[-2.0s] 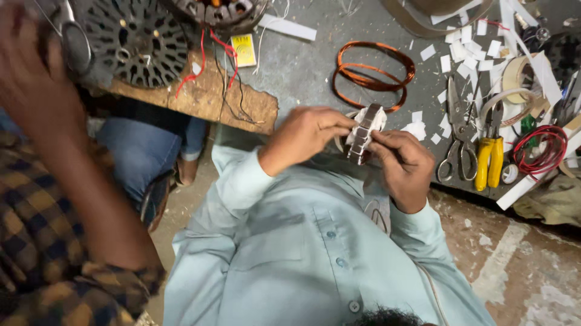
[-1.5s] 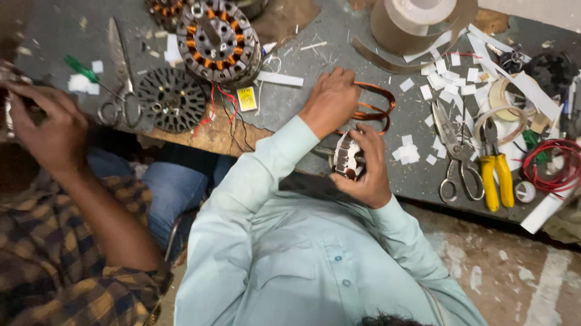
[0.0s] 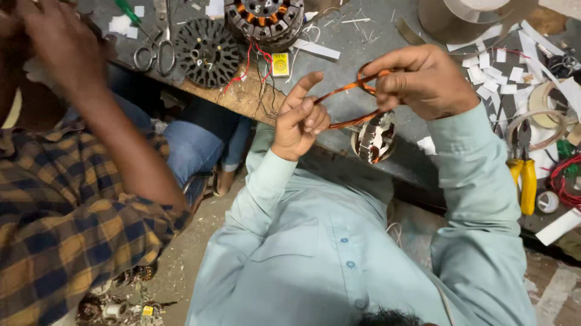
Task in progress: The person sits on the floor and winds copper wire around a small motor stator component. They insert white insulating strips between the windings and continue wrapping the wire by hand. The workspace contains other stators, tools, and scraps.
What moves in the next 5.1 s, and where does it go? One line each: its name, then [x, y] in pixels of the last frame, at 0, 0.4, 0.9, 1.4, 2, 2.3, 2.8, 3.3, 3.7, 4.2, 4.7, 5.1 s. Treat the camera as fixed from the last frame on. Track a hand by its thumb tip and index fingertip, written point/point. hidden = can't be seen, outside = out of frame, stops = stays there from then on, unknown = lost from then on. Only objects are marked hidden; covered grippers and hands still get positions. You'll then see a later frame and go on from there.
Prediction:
copper wire coil: [350, 102] [379, 92] [377, 98] [405, 123] [391, 140] [392, 137] [390, 136] [385, 136] [389, 138] [400, 142] [395, 140] [385, 141]
left hand: [310, 100]/[323, 76] [320, 106]/[314, 82] [382, 132]/[390, 99] [359, 136]/[367, 126] [354, 150]/[359, 142] [358, 154]/[362, 144] [360, 150]/[362, 141] [358, 154]/[365, 143] [351, 134]/[356, 121] [366, 126]/[383, 108] [364, 127]/[375, 115] [369, 127]/[368, 124]
right hand: [385, 81]/[371, 72] [404, 64]/[398, 61] [442, 84]/[416, 85] [437, 141]/[448, 122] [391, 162]/[389, 152] [389, 157]/[390, 149] [388, 160]/[382, 147] [393, 160]/[380, 153] [397, 162]/[384, 152] [412, 146]/[418, 129] [401, 146]/[402, 134] [397, 137]/[398, 131]

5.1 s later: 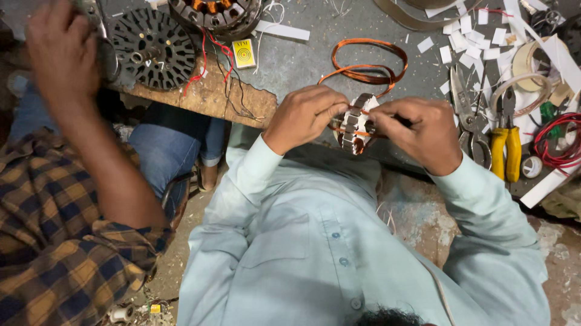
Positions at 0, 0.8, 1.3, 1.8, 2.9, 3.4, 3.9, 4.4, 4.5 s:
small motor stator with white insulation: [357, 124] [368, 131] [363, 127] [366, 126] [367, 120] [367, 120] [376, 117] stops
copper wire coil: [363, 121] [373, 135] [448, 124] [474, 121] hidden [396, 146] [377, 151] [360, 144] [360, 142]
left hand: [344, 107]/[343, 103] [362, 134]/[372, 104] [420, 140]/[425, 103] [429, 140]/[426, 102] [434, 151]/[433, 137] [370, 175]/[373, 164] [347, 152]/[351, 144] [333, 134]/[347, 123] [332, 132]/[346, 122]
right hand: [376, 116]/[377, 108] [395, 147]/[388, 123] [458, 131]/[449, 132] [506, 121]/[493, 119] [436, 165]/[431, 147] [404, 134]/[396, 116] [373, 134]/[376, 126] [371, 141]/[372, 130] [372, 142]/[373, 131]

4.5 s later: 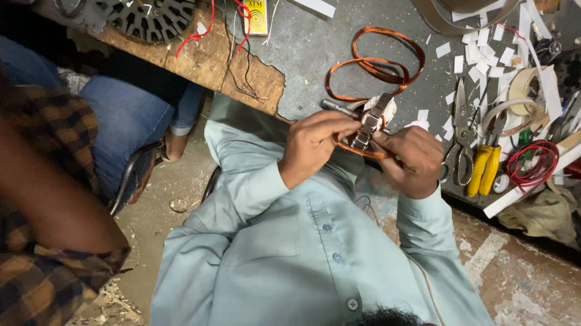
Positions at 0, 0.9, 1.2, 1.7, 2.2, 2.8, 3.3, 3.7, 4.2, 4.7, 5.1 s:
small motor stator with white insulation: [372, 122] [366, 135] [369, 133] [367, 133] [370, 131] [372, 125] [367, 132] [372, 127] [370, 131] [371, 126] [367, 123]
copper wire coil: [365, 145] [381, 122] [386, 132] [388, 137] [395, 136] [394, 131] [392, 138] [395, 130] [384, 130] [392, 131] [380, 121]
left hand: [336, 130]/[355, 122] [357, 117]/[376, 97] [358, 116]/[377, 98] [359, 116]/[379, 98] [361, 114]/[378, 98] [359, 114]/[379, 96] [361, 112]/[379, 95] [360, 113]/[379, 94] [360, 110]/[378, 94] [363, 115]/[386, 101] [359, 107]/[370, 94]
right hand: [374, 146]/[380, 136] [374, 118]/[384, 104] [386, 103]/[392, 102] [384, 107]/[393, 106] [393, 112]/[389, 99] [411, 98]/[414, 86] [388, 115]/[392, 105] [439, 71]/[451, 65] [386, 125]/[388, 100] [410, 125]/[407, 110] [388, 126]/[388, 110]

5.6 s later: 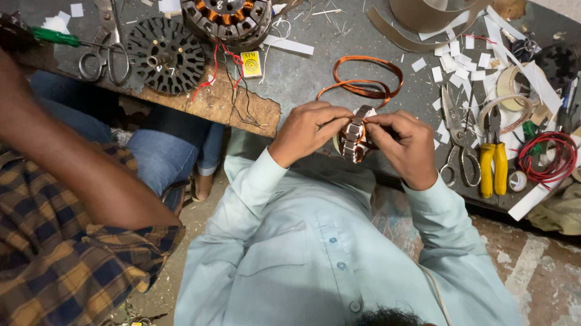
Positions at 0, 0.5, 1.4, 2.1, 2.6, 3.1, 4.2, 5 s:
small motor stator with white insulation: [357, 135] [356, 134] hidden [346, 125] [356, 139] [356, 140] [356, 142] [359, 147]
copper wire coil: [362, 132] [357, 131] [381, 143] [342, 132] [351, 153] [351, 152] [349, 152] [359, 143]
left hand: [346, 121]/[349, 113] [341, 111]/[345, 104] [374, 139]/[373, 126] [362, 166]/[367, 155] [335, 162]/[339, 157] [333, 162]/[344, 149] [334, 158]/[339, 148] [341, 145]/[343, 130]
right hand: [372, 127]/[371, 119] [375, 129]/[368, 120] [405, 138]/[394, 122] [365, 145]/[362, 129] [362, 158]/[362, 149] [364, 163]/[363, 154] [359, 165]/[361, 156] [367, 151]/[373, 148]

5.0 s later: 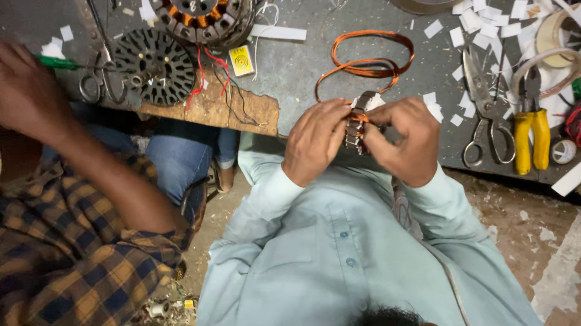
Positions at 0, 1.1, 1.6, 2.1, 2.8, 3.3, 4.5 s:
copper wire coil: [360, 119] [351, 122] [351, 122] [351, 122] [352, 120] [350, 122] [346, 131]
small white insulating strip: hidden [391, 147] [358, 162] [358, 165] [358, 141] [355, 135] hidden
left hand: [341, 123]/[340, 106] [357, 192]/[361, 179] [353, 167]/[358, 151] [348, 164]/[347, 155] [344, 132]/[341, 125] [344, 132]/[342, 125] [347, 134]/[342, 117]
right hand: [371, 126]/[377, 122] [389, 167]/[394, 148] [364, 171]/[368, 155] [366, 165]/[366, 158] [373, 157]/[364, 151] [365, 141]/[363, 134] [370, 135]/[376, 127]

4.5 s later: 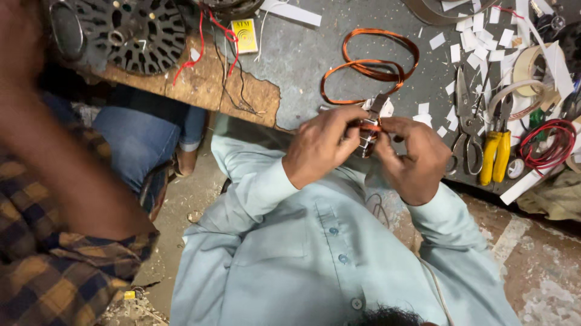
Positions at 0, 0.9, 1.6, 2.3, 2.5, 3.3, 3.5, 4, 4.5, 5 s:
small motor stator with white insulation: [372, 125] [368, 128] [367, 125] [368, 124] [374, 125] [370, 112] [370, 112] [370, 112] [365, 128] [365, 130]
copper wire coil: [369, 127] [373, 115] [371, 124] [369, 125] [375, 119] [375, 119] [375, 119] [375, 119] [370, 132] [364, 132]
small white insulating strip: hidden hidden hidden hidden [429, 107] [387, 145] [382, 147] [367, 154] [388, 123] [374, 123]
left hand: [360, 129]/[361, 110] [364, 114]/[368, 102] [358, 111]/[361, 103] [351, 120]/[366, 102] [336, 123]/[351, 104] [359, 179]/[368, 164] [371, 174]/[383, 157] [352, 154]/[359, 144] [352, 141]/[352, 108] [357, 147]/[359, 112]
right hand: [380, 133]/[389, 125] [381, 123]/[386, 117] [384, 116]/[388, 115] [380, 117]/[389, 118] [430, 116]/[429, 115] [382, 158]/[390, 146] [379, 163]/[378, 155] [369, 155]/[377, 147] [394, 126]/[396, 119] [382, 124]/[386, 119]

